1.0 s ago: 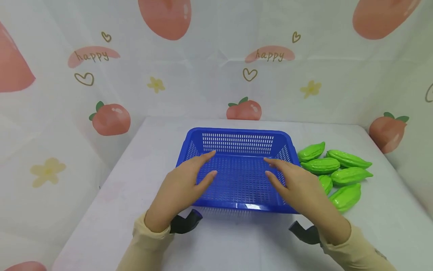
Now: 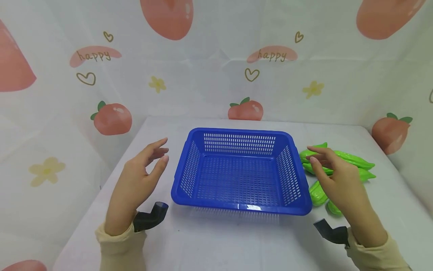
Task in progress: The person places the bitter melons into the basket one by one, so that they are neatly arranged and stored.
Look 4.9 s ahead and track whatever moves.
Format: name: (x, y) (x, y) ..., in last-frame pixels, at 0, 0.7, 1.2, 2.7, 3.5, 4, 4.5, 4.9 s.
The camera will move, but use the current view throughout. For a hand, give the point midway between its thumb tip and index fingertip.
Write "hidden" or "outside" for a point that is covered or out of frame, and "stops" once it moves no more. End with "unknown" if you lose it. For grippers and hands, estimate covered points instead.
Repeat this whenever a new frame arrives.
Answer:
green bitter melon: (334, 208) (334, 208) (334, 208) (334, 208) (344, 200) (346, 202) (347, 204) (344, 206)
left hand: (163, 148) (159, 151) (163, 151) (178, 160) stops
right hand: (309, 155) (327, 158) (337, 164) (339, 187) (341, 195) (346, 202) (346, 202) (343, 207)

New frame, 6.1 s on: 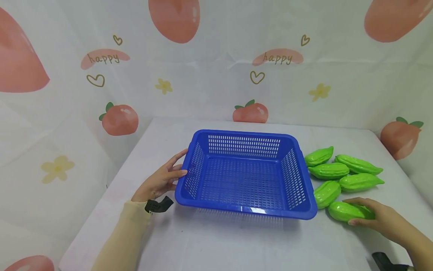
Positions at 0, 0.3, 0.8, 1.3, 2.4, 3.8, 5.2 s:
green bitter melon: (351, 212) (351, 212) (360, 200) (338, 166) (259, 147) (219, 165) (210, 164)
right hand: (347, 213) (347, 214) (358, 201) (338, 167) (257, 133) (215, 154) (211, 156)

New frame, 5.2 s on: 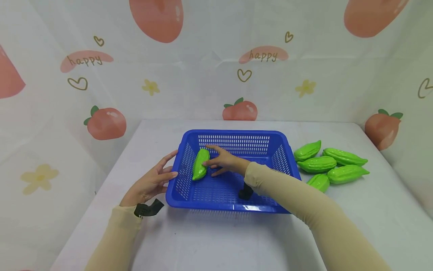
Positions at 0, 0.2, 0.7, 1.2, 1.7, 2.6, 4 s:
right hand: (202, 155) (202, 156) (200, 159) (199, 159) (199, 159) (204, 154) (301, 117)

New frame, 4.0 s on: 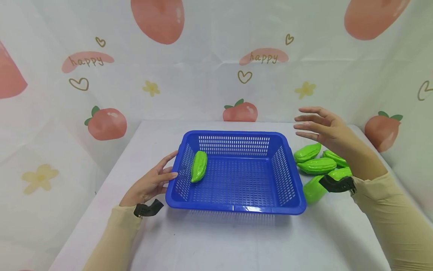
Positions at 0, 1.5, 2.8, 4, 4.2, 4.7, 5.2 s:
green bitter melon: (314, 190) (315, 188) (309, 191) (317, 158) (313, 148) (290, 125) (250, 134)
right hand: (302, 118) (317, 174) (306, 183) (322, 149) (320, 138) (296, 115) (252, 124)

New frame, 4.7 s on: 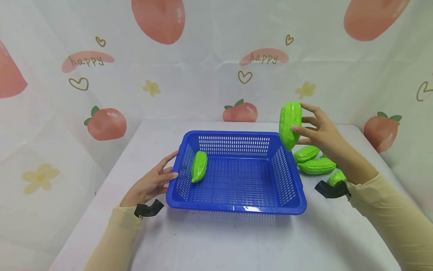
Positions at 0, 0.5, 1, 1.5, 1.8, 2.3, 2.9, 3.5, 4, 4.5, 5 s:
green bitter melon: (290, 126) (250, 134) (232, 152) (221, 167) (214, 167) stops
right hand: (296, 115) (252, 124) (229, 143) (217, 158) (212, 157) stops

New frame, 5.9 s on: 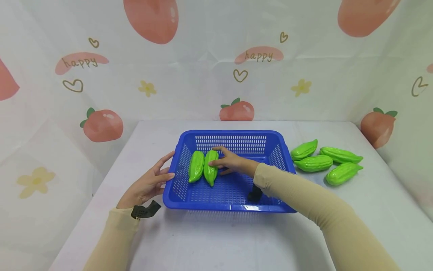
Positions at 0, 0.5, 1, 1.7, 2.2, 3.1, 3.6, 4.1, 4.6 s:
right hand: (209, 157) (210, 151) (221, 142) (269, 121) (317, 125) (368, 156) (364, 164) (347, 164) (346, 167)

